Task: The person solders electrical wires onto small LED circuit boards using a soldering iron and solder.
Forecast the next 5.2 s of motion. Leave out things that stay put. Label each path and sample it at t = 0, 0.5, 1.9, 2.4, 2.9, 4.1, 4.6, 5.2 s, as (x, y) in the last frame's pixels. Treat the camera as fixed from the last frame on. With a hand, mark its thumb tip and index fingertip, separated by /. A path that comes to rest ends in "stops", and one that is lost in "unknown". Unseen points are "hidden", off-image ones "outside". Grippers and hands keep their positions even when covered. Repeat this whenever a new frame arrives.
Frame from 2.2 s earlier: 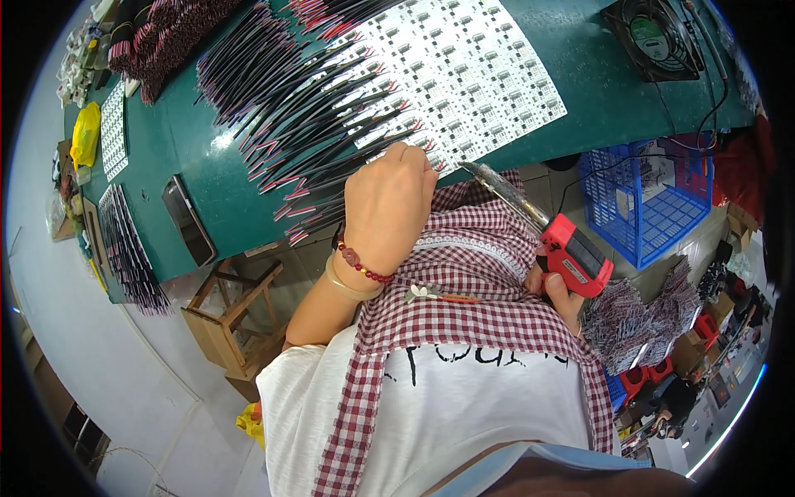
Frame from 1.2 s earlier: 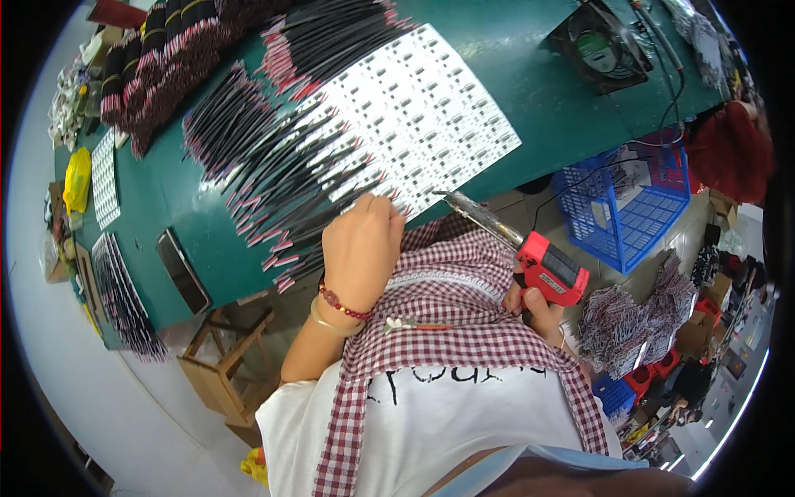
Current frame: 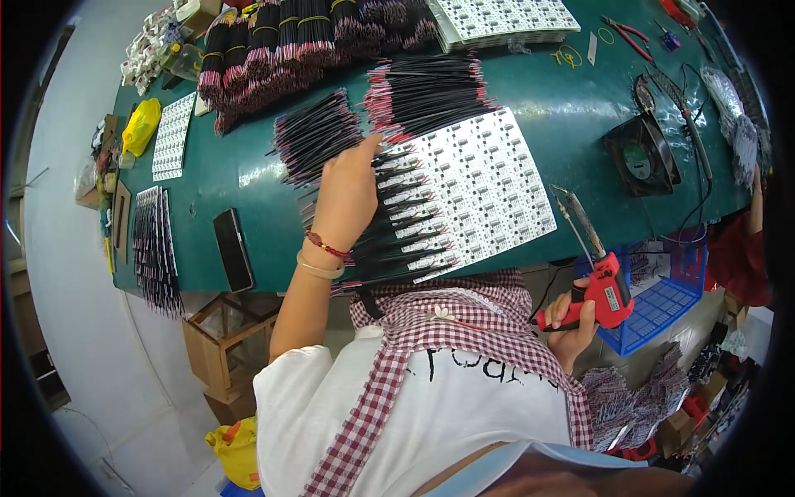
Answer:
red soldering gun: (602, 281) (603, 271) (616, 292) (622, 301) (617, 307) (617, 305) (619, 293) (594, 202)
left hand: (367, 172)/(377, 141) (376, 175)/(399, 140) (448, 144)/(467, 112) (481, 137)/(510, 110) (475, 133)/(507, 122) (502, 210)/(541, 206) (446, 234)/(474, 207) (432, 282)/(427, 222)
right hand: (594, 301)/(581, 279) (595, 291)/(581, 269) (606, 310)/(595, 286) (611, 319)/(601, 294) (606, 324)/(596, 300) (606, 321)/(597, 298) (608, 309)/(599, 287) (588, 228)/(571, 207)

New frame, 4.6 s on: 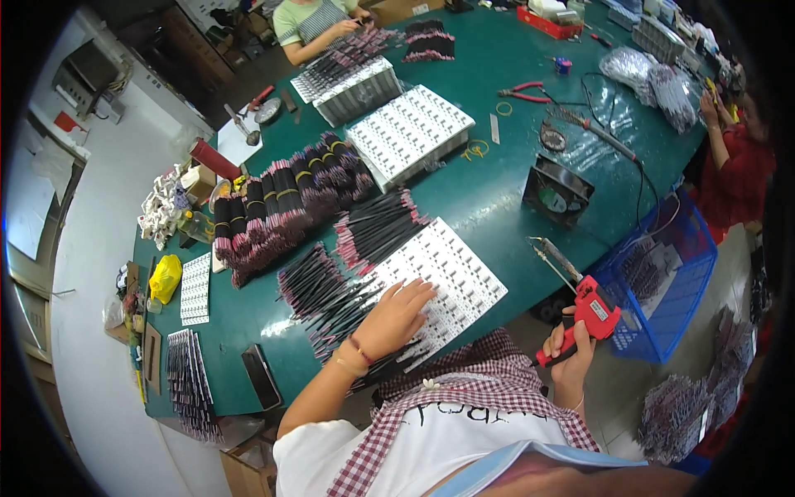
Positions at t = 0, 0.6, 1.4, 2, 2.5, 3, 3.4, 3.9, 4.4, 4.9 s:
red soldering gun: (588, 302) (530, 247) (544, 258) (547, 264) (547, 263) (552, 270) (551, 276) (552, 274) (551, 274) (558, 268)
left hand: (425, 321)/(439, 293) (431, 364)/(411, 318) (431, 366)/(415, 327) unknown
right hand: (584, 319)/(569, 308) (533, 269)/(516, 261) (542, 277)/(527, 268) (546, 283)/(531, 274) (545, 283)/(531, 274) (551, 290)/(534, 279) (549, 296)/(531, 283) (551, 296)/(532, 283) (549, 295)/(533, 284) (554, 290)/(539, 279)

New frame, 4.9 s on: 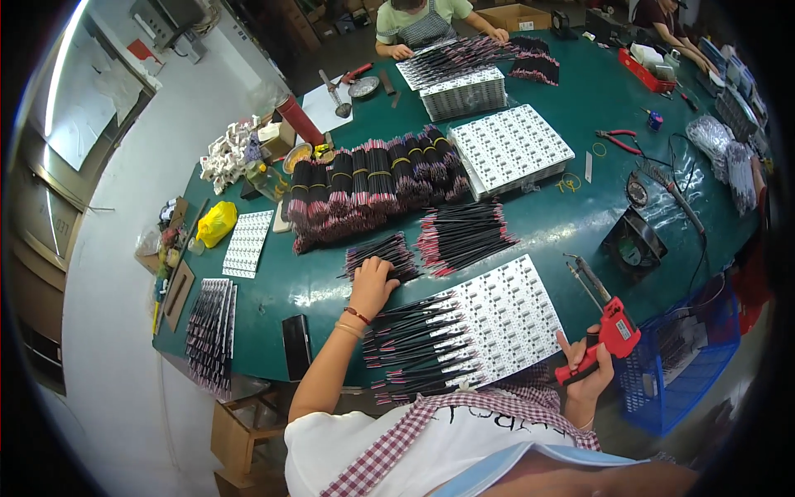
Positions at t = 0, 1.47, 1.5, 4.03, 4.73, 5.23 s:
red soldering gun: (614, 322) (611, 319) (610, 317) (739, 251) (532, 310) (523, 312)
small bunch of black wires with red tips: (378, 263) (365, 270) (363, 268) (431, 270) (444, 283) (446, 279)
left hand: (396, 281)/(391, 268) (374, 271)/(377, 267) (374, 270)/(377, 265) (441, 281)/(434, 283) (449, 288)/(444, 289) (449, 287)/(445, 287)
right hand: (604, 342)/(593, 327) (602, 339)/(591, 325) (602, 339)/(591, 325) (752, 267)/(742, 244) (526, 329)/(519, 325) (516, 331)/(513, 341)

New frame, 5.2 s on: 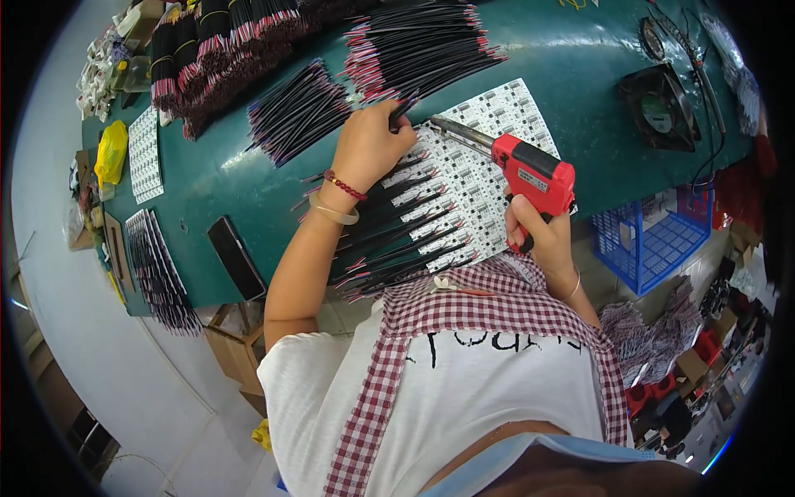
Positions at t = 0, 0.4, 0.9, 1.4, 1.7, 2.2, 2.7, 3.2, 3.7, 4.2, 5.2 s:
red soldering gun: (523, 168) (520, 170) (518, 172) (522, 173) (521, 175) (521, 178) (532, 181) (524, 182) (518, 181) (523, 180) (565, 178)
small bunch of black wires with red tips: (397, 116) (400, 116) (402, 112) (402, 113) (404, 112) (404, 112) (406, 112) (407, 116) (413, 120) (414, 122) (405, 117)
right hand: (516, 196)/(510, 208) (512, 202)/(507, 210) (509, 206)/(503, 204) (511, 206)/(508, 203) (511, 206)/(507, 221) (510, 214)/(505, 208) (520, 210)/(512, 209) (515, 212)/(511, 213) (507, 211)/(507, 222) (513, 211)/(509, 218) (557, 201)/(546, 192)

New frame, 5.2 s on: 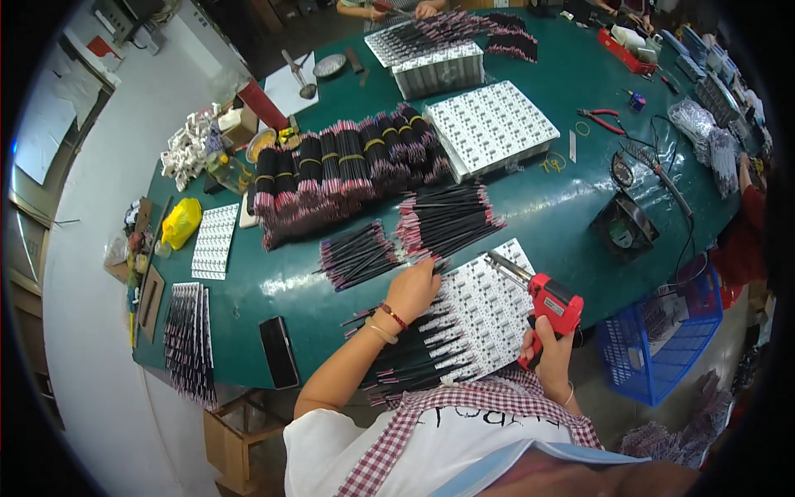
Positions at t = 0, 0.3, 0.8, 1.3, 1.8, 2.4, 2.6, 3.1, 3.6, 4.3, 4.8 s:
red soldering gun: (547, 299) (550, 297) (560, 294) (569, 298) (552, 301) (524, 316) (522, 314) (522, 318) (516, 320) (517, 321) (526, 320)
small bunch of black wires with red tips: (435, 267) (424, 253) (398, 278) (421, 280) (422, 275) (434, 282) (434, 282) (437, 280) stops
left hand: (436, 276)/(428, 273) (426, 262)/(419, 262) (414, 278)/(405, 282) (436, 285)/(431, 284) stops
right hand: (541, 317)/(534, 313) (544, 315)/(536, 311) (554, 312)/(547, 307) (565, 318)/(549, 311) (549, 322)/(535, 316) (519, 336)/(512, 330) (516, 336)/(510, 332) (513, 340)/(509, 339) (511, 342)/(506, 347) (510, 345)/(506, 339) (516, 343)/(514, 351)

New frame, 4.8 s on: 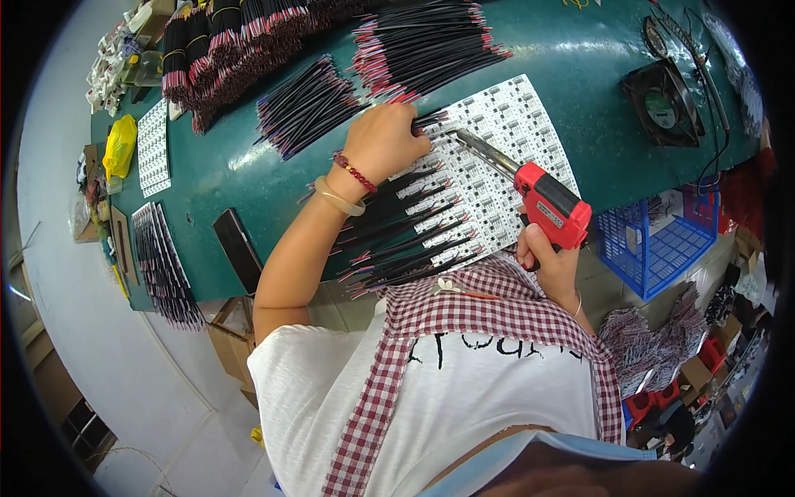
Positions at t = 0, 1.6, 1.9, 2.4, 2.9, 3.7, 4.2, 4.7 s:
red soldering gun: (542, 195) (534, 197) (551, 201) (579, 207) (553, 216) (544, 214) stops
small bunch of black wires with red tips: (421, 124) hidden hidden (421, 119) (417, 149) (425, 146) (427, 144) (432, 150)
right hand: (528, 224)/(524, 234) (522, 226)/(513, 214) (535, 227)/(525, 212) (562, 232)/(553, 212) (543, 243)/(534, 225) (530, 241)/(520, 231) stops

